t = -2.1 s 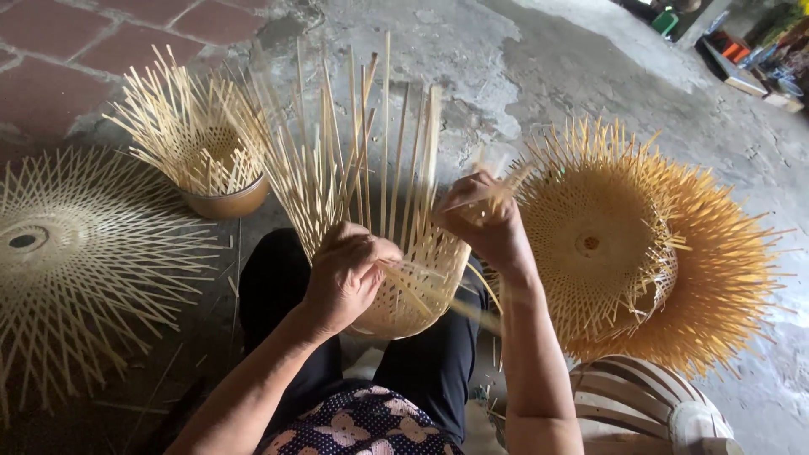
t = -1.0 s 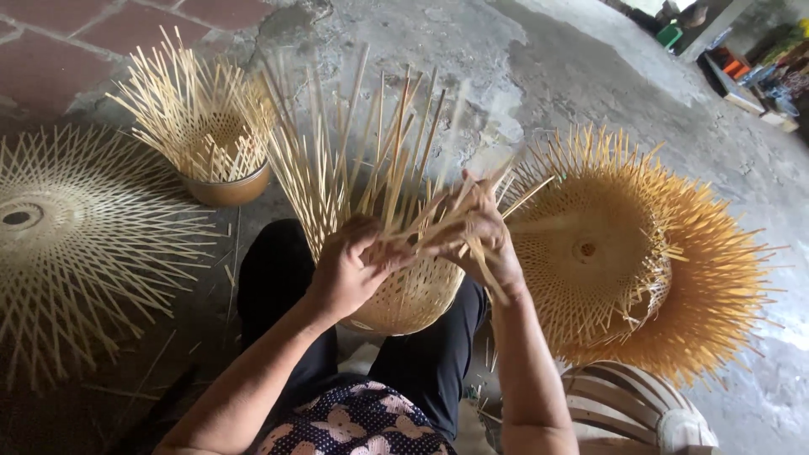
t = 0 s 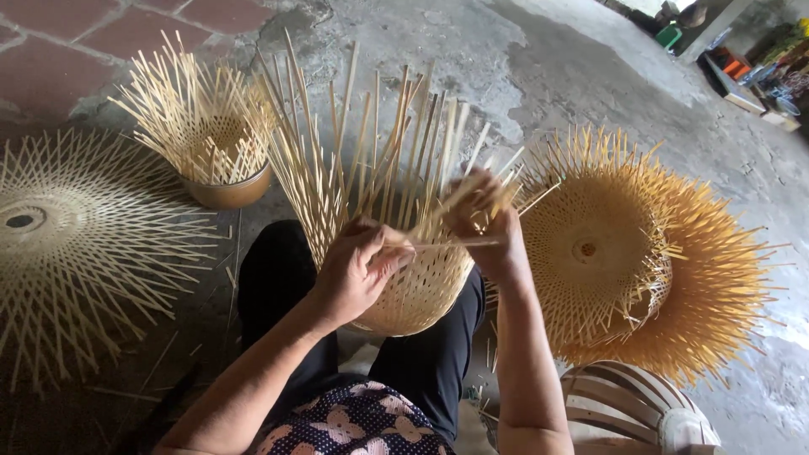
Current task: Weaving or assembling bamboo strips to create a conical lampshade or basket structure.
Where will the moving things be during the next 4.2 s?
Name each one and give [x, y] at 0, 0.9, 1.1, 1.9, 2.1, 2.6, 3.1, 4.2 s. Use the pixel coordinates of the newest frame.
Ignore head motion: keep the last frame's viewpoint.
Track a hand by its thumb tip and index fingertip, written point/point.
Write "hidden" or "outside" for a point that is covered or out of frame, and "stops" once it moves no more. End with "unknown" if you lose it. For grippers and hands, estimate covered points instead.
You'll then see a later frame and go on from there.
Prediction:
left hand: [407, 259]/[406, 244] [402, 260]/[400, 266] [403, 254]/[393, 249] [411, 246]/[408, 241] [407, 243]/[407, 231] [401, 261]/[399, 252] [394, 256]/[398, 264] [401, 253]/[391, 247]
right hand: [444, 214]/[454, 187] [403, 232]/[429, 213] [445, 242]/[447, 236] [502, 172]/[498, 158] [450, 206]/[452, 207] [446, 211]/[446, 185] [405, 239]/[413, 213] [431, 220]/[439, 205]

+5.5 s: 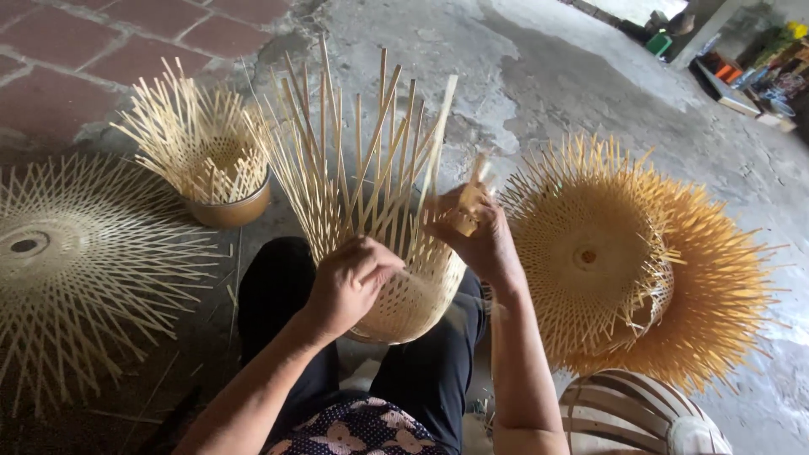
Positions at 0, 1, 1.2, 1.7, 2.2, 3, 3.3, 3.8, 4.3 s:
left hand: [397, 264]/[392, 262] [401, 259]/[390, 253] [404, 262]/[392, 257] [396, 254]/[391, 220] [399, 248]/[392, 237] [410, 272]/[397, 231] [410, 269]/[403, 267] [400, 264]/[404, 265] [399, 265]/[400, 268]
right hand: [425, 230]/[435, 213] [425, 256]/[442, 236] [435, 226]/[447, 223] [443, 214]/[447, 213] [466, 200]/[461, 205] [447, 203]/[446, 198] [437, 222]/[446, 208] [445, 248]/[455, 202] [415, 245]/[430, 219]

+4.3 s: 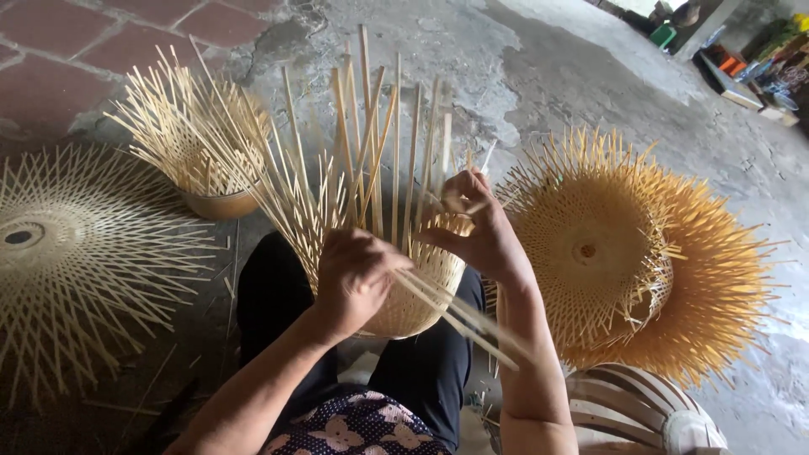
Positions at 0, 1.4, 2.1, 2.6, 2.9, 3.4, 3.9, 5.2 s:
left hand: [403, 259]/[404, 263] [401, 263]/[405, 269] [405, 262]/[408, 270] [410, 261]/[400, 250] [408, 257]/[405, 243] [401, 261]/[404, 251] [401, 260]/[404, 265] [405, 255]/[393, 245]
right hand: [420, 240]/[435, 213] [425, 226]/[435, 200] [419, 240]/[443, 200] [436, 215]/[445, 206] [452, 197]/[458, 175] [434, 209]/[439, 185] [420, 225]/[428, 201] [431, 257]/[436, 246]

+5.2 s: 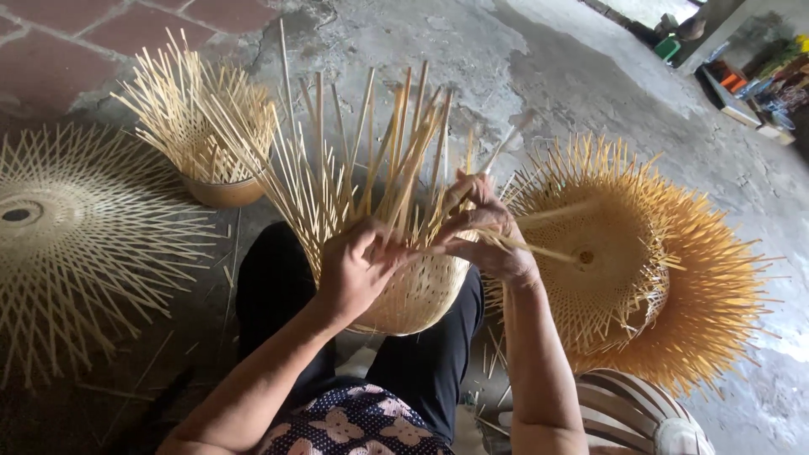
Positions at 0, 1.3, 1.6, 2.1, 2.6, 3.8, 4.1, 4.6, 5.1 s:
left hand: [412, 253]/[401, 242] [409, 243]/[394, 207] [417, 258]/[405, 224] [416, 266]/[406, 240] [417, 259]/[407, 253] [416, 258]/[417, 239] [415, 263]/[423, 230] [407, 260]/[412, 258] [405, 256]/[411, 262]
right hand: [438, 256]/[444, 245] [469, 200]/[464, 191] [464, 204]/[459, 195] [455, 223]/[461, 202] [461, 250]/[473, 224] [460, 194]/[462, 187] [443, 214]/[461, 165] [438, 223]/[446, 197] [424, 236]/[433, 212]

